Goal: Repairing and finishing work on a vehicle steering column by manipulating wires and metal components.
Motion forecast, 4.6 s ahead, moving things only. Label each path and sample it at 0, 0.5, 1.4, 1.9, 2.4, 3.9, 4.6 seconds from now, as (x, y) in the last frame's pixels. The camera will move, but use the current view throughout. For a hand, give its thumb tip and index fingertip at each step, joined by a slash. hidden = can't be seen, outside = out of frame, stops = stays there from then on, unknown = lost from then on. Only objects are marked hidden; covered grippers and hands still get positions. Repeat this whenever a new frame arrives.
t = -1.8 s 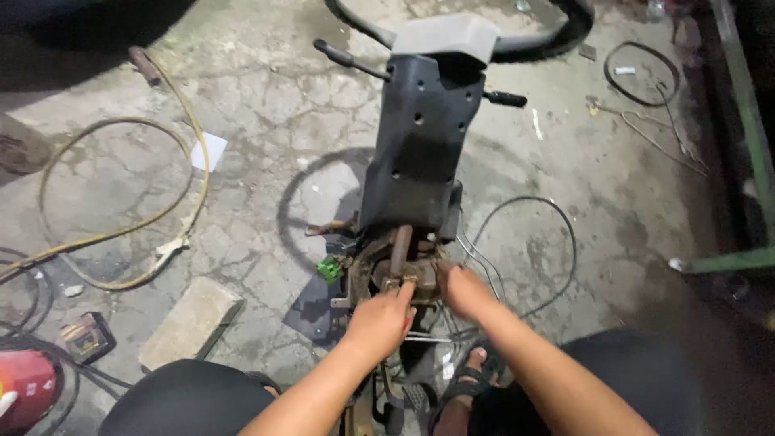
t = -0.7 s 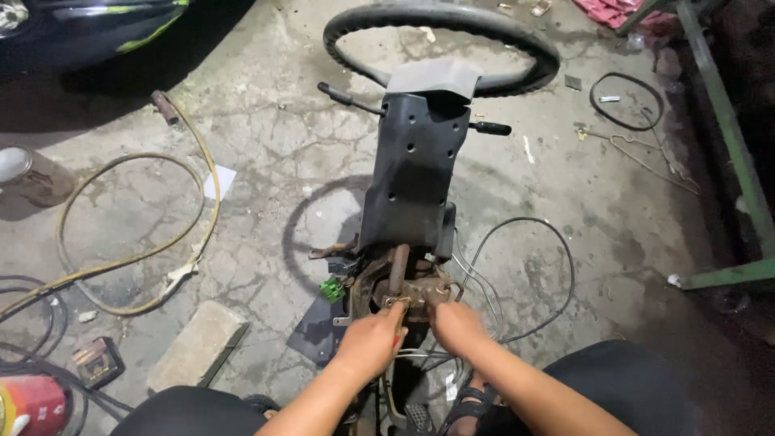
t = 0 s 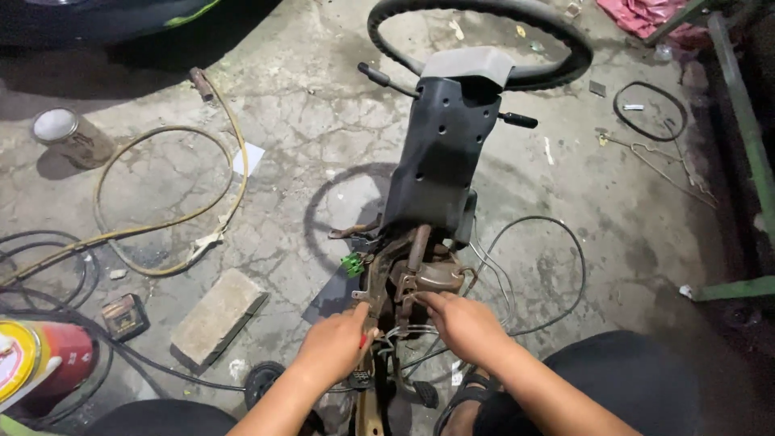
small red-handled tool: (363, 342) (364, 330) (372, 313) (372, 304) (372, 274) (375, 275) (360, 265)
left hand: (374, 334)/(367, 309) (378, 322)/(365, 311) (381, 304)/(372, 287) (363, 304)/(380, 276) (402, 279)/(397, 265) (401, 279)/(392, 278) (374, 249)/(385, 267)
right hand: (429, 311)/(417, 294) (418, 289)/(404, 272) (420, 282)/(398, 274) (415, 301)/(404, 294) (414, 263)/(408, 272) (407, 285)/(410, 279) (421, 261)/(422, 252)

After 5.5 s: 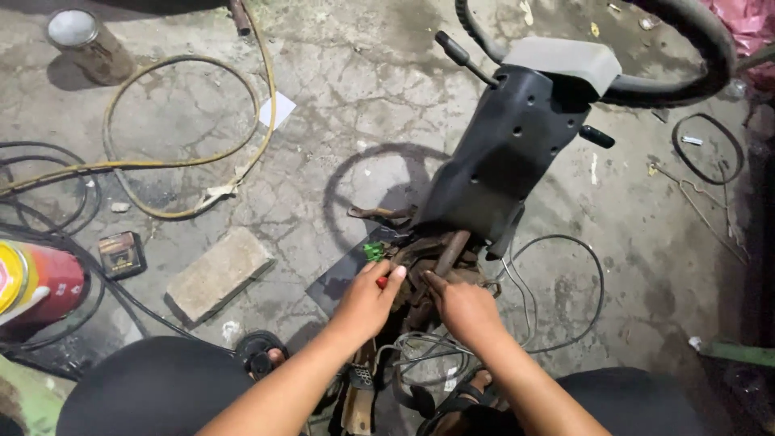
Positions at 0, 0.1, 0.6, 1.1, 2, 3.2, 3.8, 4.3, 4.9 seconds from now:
small red-handled tool: (383, 282) (385, 285) (391, 284) (388, 277) (398, 282) (400, 285) (406, 288) (405, 282) (384, 267)
left hand: (402, 272)/(398, 278) (402, 274)/(399, 278) (406, 275)/(403, 279) (405, 265)/(403, 268) (418, 269)/(416, 275) (424, 277)/(425, 273) (427, 285)/(426, 279) (438, 269)/(436, 264) (413, 253)/(411, 246)
right hand: (430, 290)/(423, 277) (436, 286)/(426, 272) (435, 283)/(427, 273) (435, 281)/(425, 273) (451, 286)/(436, 266) (442, 286)/(438, 281) (447, 288)/(442, 287) (471, 265)/(465, 244) (451, 260)/(449, 251)

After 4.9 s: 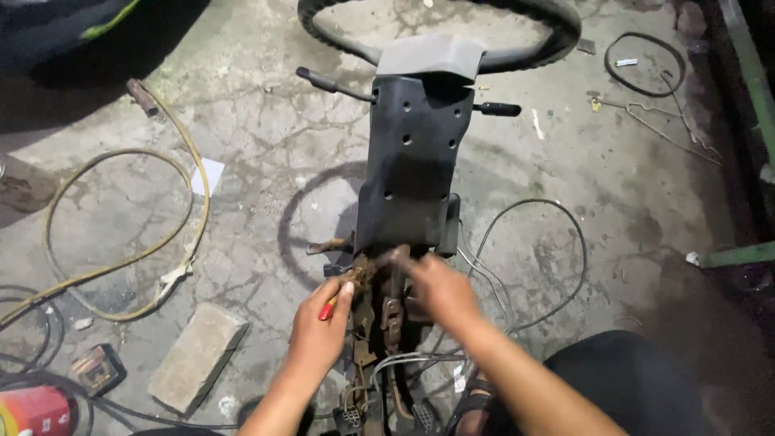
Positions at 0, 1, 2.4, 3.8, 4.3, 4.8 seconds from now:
small red-handled tool: (328, 310) (337, 312) (352, 317) (357, 327) (362, 331) (364, 329)
left hand: (350, 288)/(353, 278) (362, 294)/(354, 285) (376, 301)/(367, 294) (372, 317)/(363, 303) (376, 321)/(367, 306) (380, 321)/(367, 303)
right hand: (398, 276)/(399, 265) (413, 289)/(411, 279) (405, 305)/(406, 289) (382, 298)/(377, 292) (389, 300)/(379, 292) (400, 302)/(388, 301)

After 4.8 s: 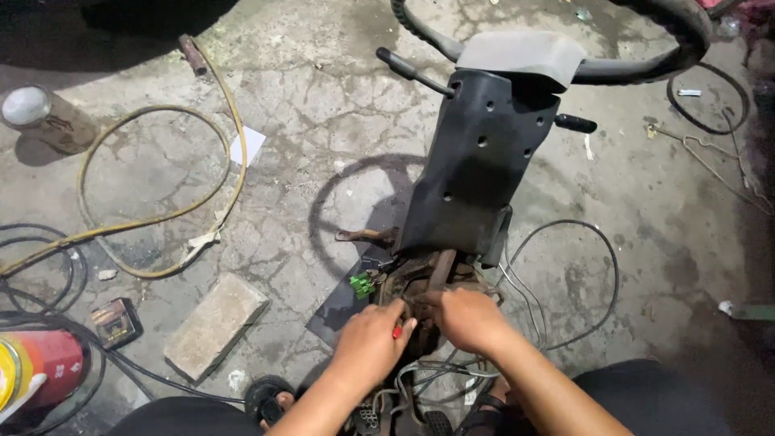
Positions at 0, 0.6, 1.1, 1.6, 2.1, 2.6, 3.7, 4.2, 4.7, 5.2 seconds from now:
small red-handled tool: (397, 331) (396, 332) (385, 308) (401, 326) (395, 326) (400, 329) (413, 335) (446, 351) (456, 356) (445, 375)
left hand: (416, 325)/(403, 304) (413, 326)/(400, 304) (409, 300)/(393, 302) (427, 314)/(417, 315) (416, 313)/(407, 310) (421, 320)/(414, 316) (440, 318)/(426, 328) (474, 342)/(464, 330) (469, 351)/(462, 341) (464, 369)/(450, 358)
right hand: (437, 309)/(422, 306) (431, 309)/(419, 304) (433, 311)/(415, 299) (484, 316)/(475, 299) (460, 314)/(445, 299) (475, 316)/(458, 293) (460, 333)/(440, 314) (487, 321)/(475, 296) (485, 304)/(486, 298) (465, 309)/(450, 299)

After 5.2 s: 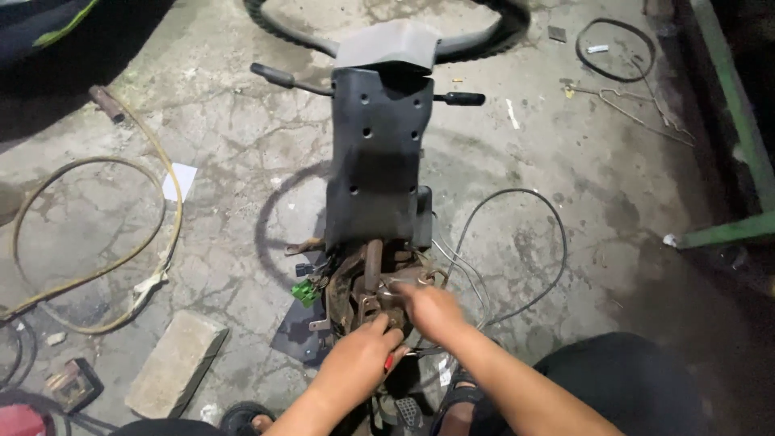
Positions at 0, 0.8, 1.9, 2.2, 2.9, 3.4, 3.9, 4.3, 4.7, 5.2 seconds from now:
small red-handled tool: (390, 361) (398, 369) (388, 346) stops
left hand: (406, 351)/(394, 344) (407, 360)/(403, 346) (400, 329)/(390, 330) (398, 331)/(394, 327) (381, 334)/(394, 322) (386, 333)/(395, 321) (388, 331)/(396, 322) (401, 329)/(392, 325) stops
right hand: (405, 295)/(392, 288) (410, 314)/(389, 289) (441, 296)/(423, 264) (447, 292)/(426, 262) (448, 278)/(441, 263) (447, 282)/(446, 267) (445, 276)/(440, 263) (442, 283)/(442, 264) (443, 283)/(437, 261) (442, 297)/(439, 296)

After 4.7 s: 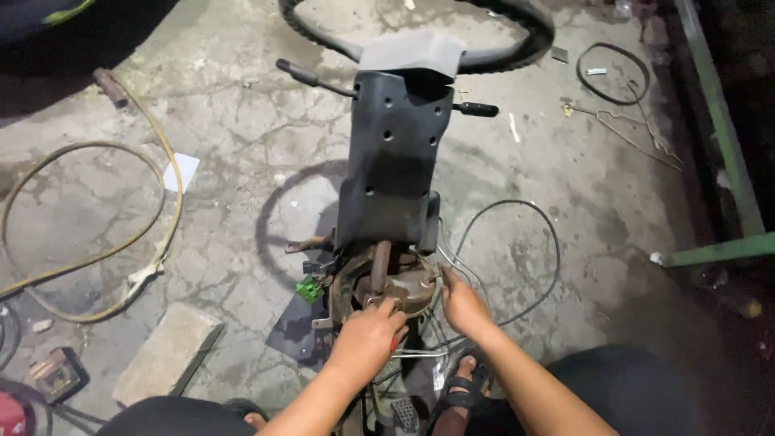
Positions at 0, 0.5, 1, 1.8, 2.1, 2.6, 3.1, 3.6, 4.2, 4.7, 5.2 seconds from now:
small red-handled tool: (395, 343) (393, 342) (396, 339) (394, 344) (397, 342) (374, 353) (348, 365) (304, 390) (297, 394) (306, 364) (331, 347)
left hand: (404, 329)/(397, 325) (402, 329)/(397, 325) (399, 329)/(398, 323) (397, 330)/(400, 320) (402, 330)/(403, 321) (389, 334)/(398, 325) (363, 348)/(355, 343) (322, 379)/(318, 366) (307, 387)/(306, 375) (317, 354)/(311, 359) (344, 340)/(339, 331)
right hand: (446, 287)/(440, 265) (444, 300)/(441, 300) (429, 296)/(419, 276) (450, 307)/(439, 293) (431, 300)/(434, 277) (424, 324)/(410, 292) (400, 316)/(387, 296) (395, 342)/(356, 327) (383, 307)/(363, 291) (380, 336)/(355, 321) (375, 319)/(360, 292)

